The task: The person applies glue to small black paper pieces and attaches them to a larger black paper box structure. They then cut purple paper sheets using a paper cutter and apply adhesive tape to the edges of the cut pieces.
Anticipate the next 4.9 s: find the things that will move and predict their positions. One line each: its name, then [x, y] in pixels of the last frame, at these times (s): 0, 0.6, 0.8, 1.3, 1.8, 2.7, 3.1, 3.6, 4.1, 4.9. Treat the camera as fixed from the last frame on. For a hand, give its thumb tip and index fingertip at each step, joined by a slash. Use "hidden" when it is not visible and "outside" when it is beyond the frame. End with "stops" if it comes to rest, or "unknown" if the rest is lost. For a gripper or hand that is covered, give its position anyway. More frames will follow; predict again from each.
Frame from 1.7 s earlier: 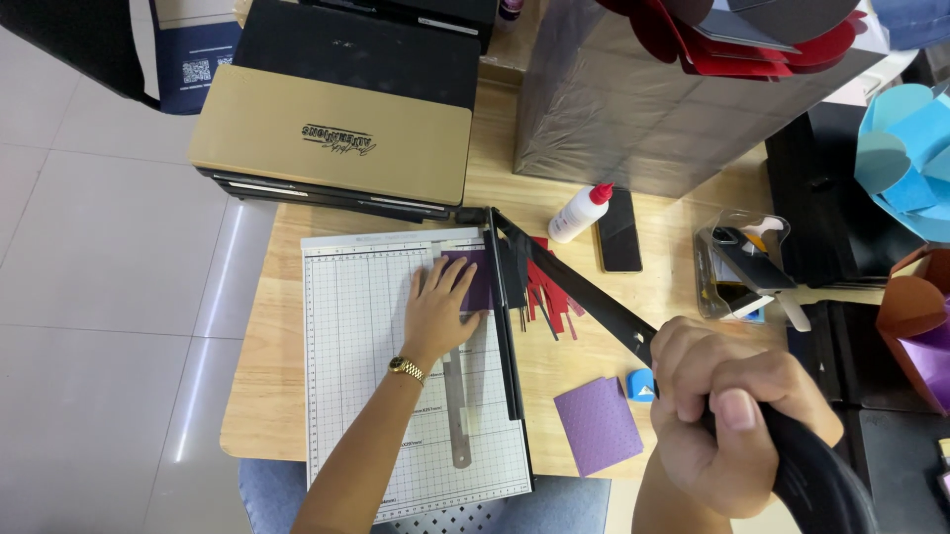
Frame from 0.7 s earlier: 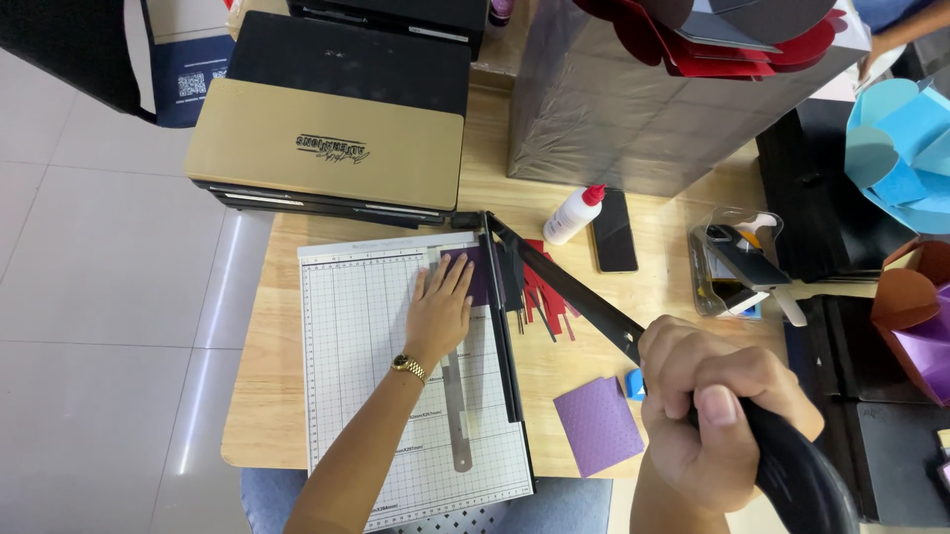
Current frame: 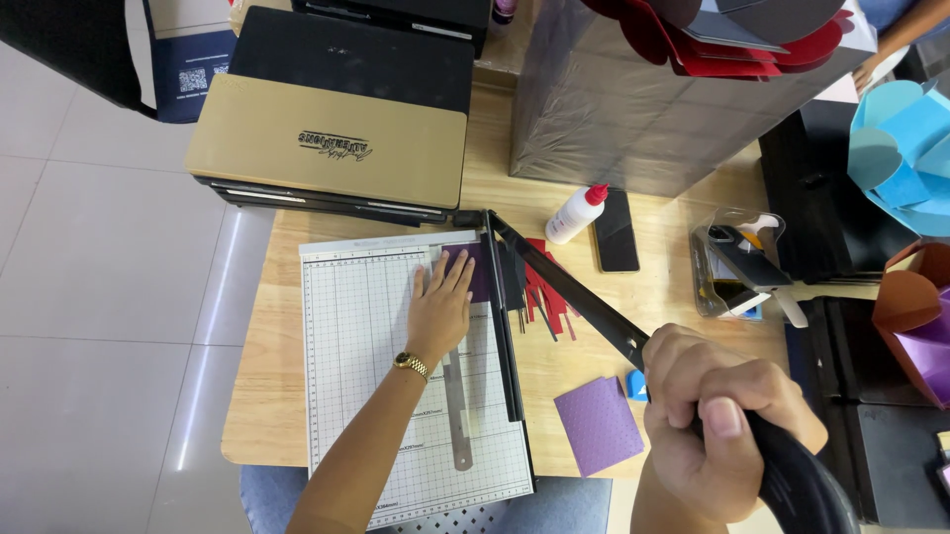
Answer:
black paper cutter blade arm: [647, 353] [648, 356] [648, 357] [621, 407] [600, 426] [600, 429] [597, 427] [601, 418] [605, 412] [606, 405]
left hand: [470, 293]/[473, 259] [471, 293]/[473, 259] [471, 293]/[473, 260] [472, 292]/[474, 260] [471, 291]/[472, 259] [451, 296]/[436, 242] [457, 298]/[448, 252] [458, 304]/[424, 240] stops
right hand: [718, 403]/[702, 417] [720, 407]/[706, 421] [718, 405]/[704, 423] [697, 510]/[673, 502] [644, 513]/outside [633, 492]/[650, 527] [638, 494]/[661, 506] [630, 504]/outside [645, 499]/outside [686, 509]/[665, 515]

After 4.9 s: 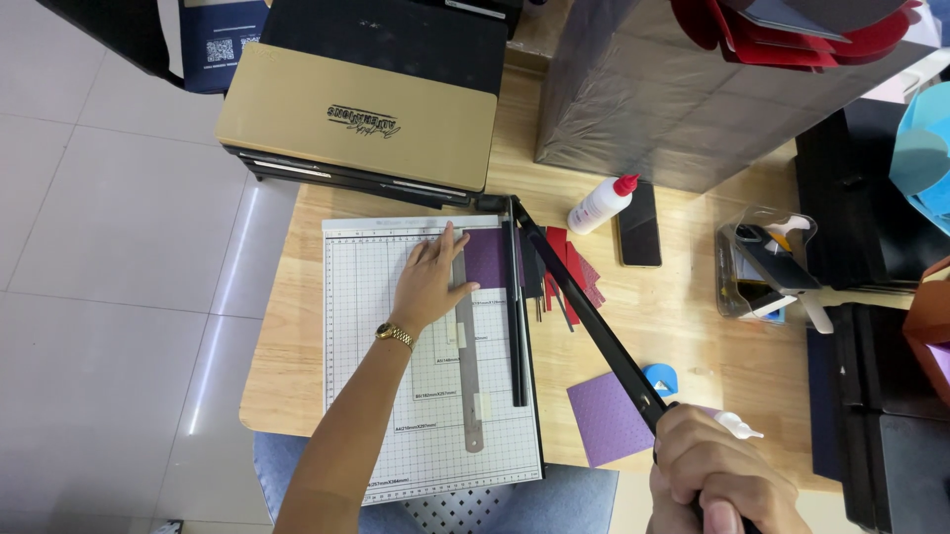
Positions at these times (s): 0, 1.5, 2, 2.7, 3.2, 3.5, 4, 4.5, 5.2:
black paper cutter blade arm: [641, 393] [563, 427] [544, 427] [650, 399] [663, 398] [683, 296] [672, 291] [672, 281] [680, 282]
small purple paper square: [490, 258] [492, 258] [489, 260] [488, 311] [506, 314] [508, 317] [498, 265] stops
left hand: [480, 288]/[453, 222] [480, 286]/[459, 224] [478, 289]/[460, 229] [494, 336]/[495, 301] [496, 337]/[487, 299] [486, 345]/[493, 314] [492, 292]/[488, 260] [483, 283]/[478, 248] [485, 277]/[481, 238]
right hand: [724, 500]/[697, 506] [598, 517]/[576, 505] outside [748, 477]/[727, 478] [750, 457]/[737, 464] [781, 276]/[783, 312] [774, 270]/[763, 302] [775, 267]/[768, 292] [786, 276]/[775, 297]

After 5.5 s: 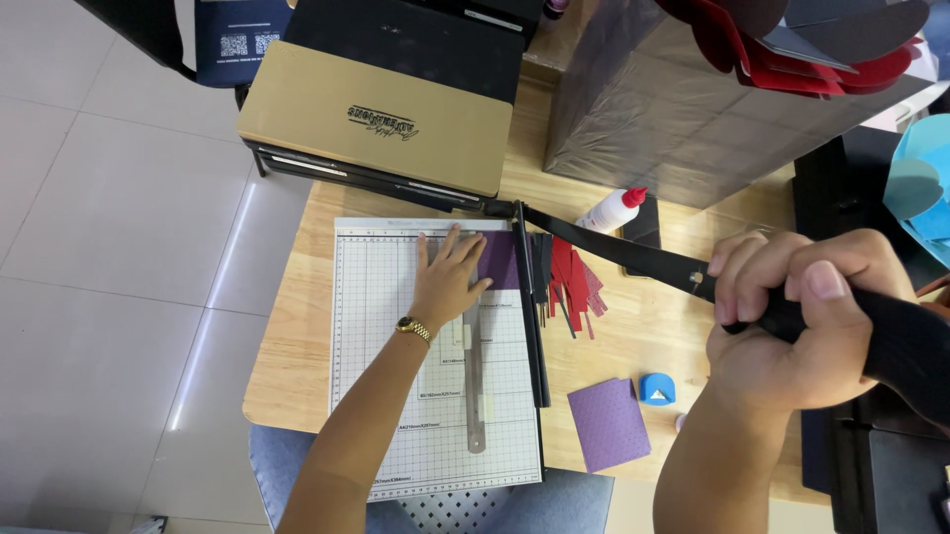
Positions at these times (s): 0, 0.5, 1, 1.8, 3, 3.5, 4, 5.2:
black paper cutter blade arm: [704, 279] [703, 280] [702, 282] [677, 371] [589, 405] [687, 319] [684, 331] [691, 335]
small purple paper square: [502, 260] [502, 261] [502, 260] [503, 262] [497, 269] [509, 277] [508, 273] [505, 260]
left hand: [493, 280]/[484, 238] [490, 281]/[489, 245] [491, 280]/[489, 243] [493, 283]/[486, 241] [492, 286]/[490, 251] [499, 316]/[503, 285] [505, 305]/[503, 271] [488, 278]/[485, 233]
right hand: [808, 275]/[794, 294] [808, 275]/[791, 293] [806, 280]/[793, 298] [759, 434]/[738, 452] [624, 519]/[618, 512] [782, 337]/[760, 349] [778, 363]/[760, 361] [787, 365]/[766, 362]

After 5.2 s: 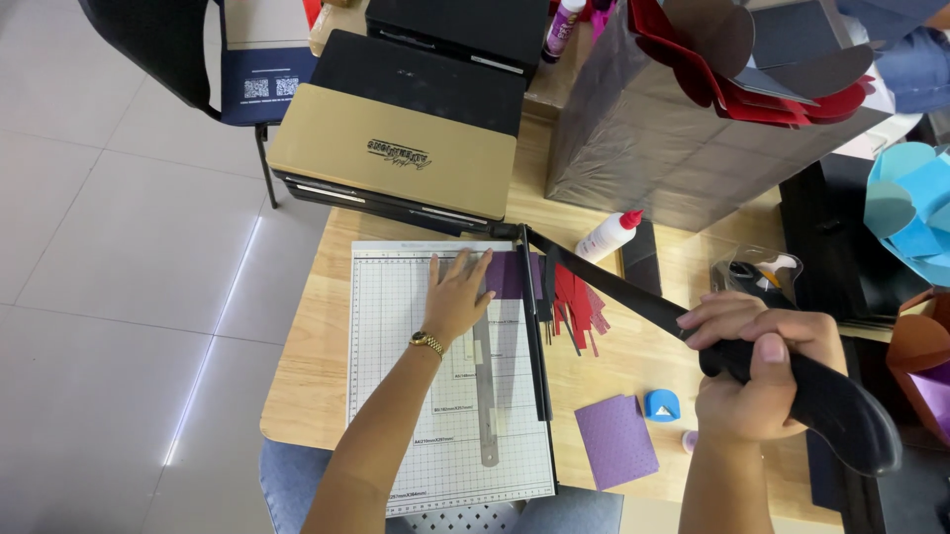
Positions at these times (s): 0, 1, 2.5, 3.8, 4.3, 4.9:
black paper cutter blade arm: [687, 326] [651, 390] [695, 343] stops
small purple paper square: [512, 276] [513, 273] [535, 392] [538, 506] [561, 533] outside
blue corner punch: [662, 405] [662, 405] [662, 405] [665, 369] [624, 492] [614, 511]
left hand: [496, 293]/[493, 251] [501, 292]/[494, 260] [508, 380]/[523, 336] [536, 524]/[538, 501] outside outside/[550, 511]
right hand: [769, 338]/[753, 339] [731, 475]/[708, 465] [572, 383]/[578, 371] [672, 385]/[676, 381] [648, 506]/[634, 463] [624, 526]/[615, 485]

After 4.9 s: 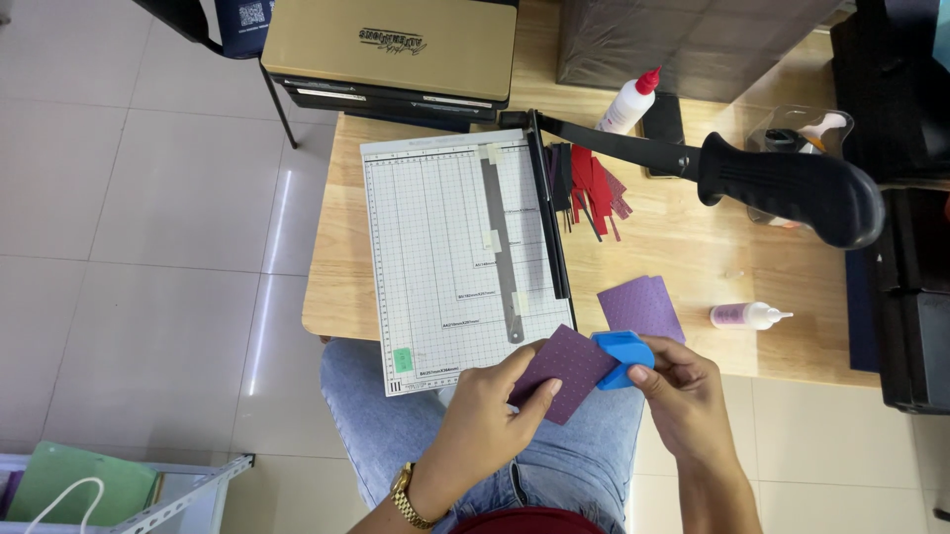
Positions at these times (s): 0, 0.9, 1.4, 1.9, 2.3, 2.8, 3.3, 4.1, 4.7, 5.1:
small purple paper square: [563, 374] [530, 388] [527, 393] [519, 384] [515, 361] [513, 360] [639, 355] [735, 374] [707, 257] [678, 234]
blue corner punch: [623, 359] [608, 369] [608, 370] [636, 360] [669, 326] [724, 356] [749, 347] stops
purple embossed paper sheet: [640, 310] [640, 310] [640, 310] [640, 310] [640, 310] [640, 310] [640, 310] [633, 299] [504, 321] [485, 336]
dark purple paper sheet: hidden hidden hidden hidden hidden hidden hidden [660, 326] [660, 326] [642, 331]
left hand: [558, 384]/[555, 353] [548, 375]/[503, 383] [555, 379]/[507, 387] [537, 371]/[475, 381] [516, 354]/[502, 325] [492, 355]/[499, 346] [605, 365]/[605, 351] [622, 293]/[618, 279] [477, 311]/[473, 295] [460, 344]/[443, 305]
right hand: [633, 371]/[626, 340] [623, 372]/[611, 343] [620, 376]/[611, 359] [657, 362]/[649, 340] [690, 329]/[683, 317] [734, 353]/[741, 359] [674, 377]/[669, 366] [720, 399]/[721, 391] [691, 271]/[707, 264] [632, 345]/[679, 338]

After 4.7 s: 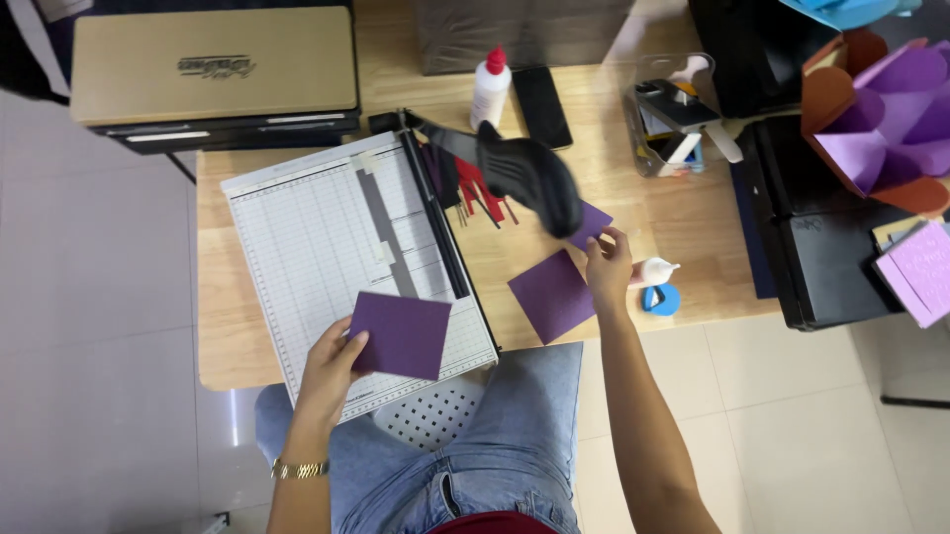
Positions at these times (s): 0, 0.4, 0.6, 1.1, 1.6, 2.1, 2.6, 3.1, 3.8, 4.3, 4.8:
small purple paper square: [588, 225] [557, 208] stops
purple embossed paper sheet: [399, 335] [381, 356] [412, 345] [502, 334] [466, 338] [434, 342] [455, 352] [437, 351] [388, 348] [380, 368] [428, 335]
dark purple paper sheet: [554, 295] [547, 311] [555, 316] [512, 325] [447, 340] [453, 346] [475, 410] [463, 343] [518, 303] [494, 310] [494, 310]
narrow purple embossed paper sheet: hidden hidden hidden [574, 334] [590, 321] [526, 348] [507, 354] [509, 348] [571, 291] [553, 294] [519, 303]
left hand: [364, 333]/[364, 315] [354, 372]/[333, 334] [385, 354]/[380, 315] [498, 358]/[475, 372] [447, 351]/[447, 363] [439, 365]/[411, 394] [467, 377]/[449, 399] [449, 371]/[450, 354] [371, 369]/[312, 318] [364, 393]/[325, 347] [326, 402]/[329, 339]
right hand: [588, 239]/[602, 228] [546, 325]/[590, 307] [571, 316]/[589, 308] [585, 345]/[582, 337] [599, 332]/[597, 317] [539, 354]/[535, 342] [522, 356]/[516, 351] [522, 352]/[515, 348] [575, 292]/[583, 297] [553, 295]/[565, 280] [479, 346]/[480, 338]

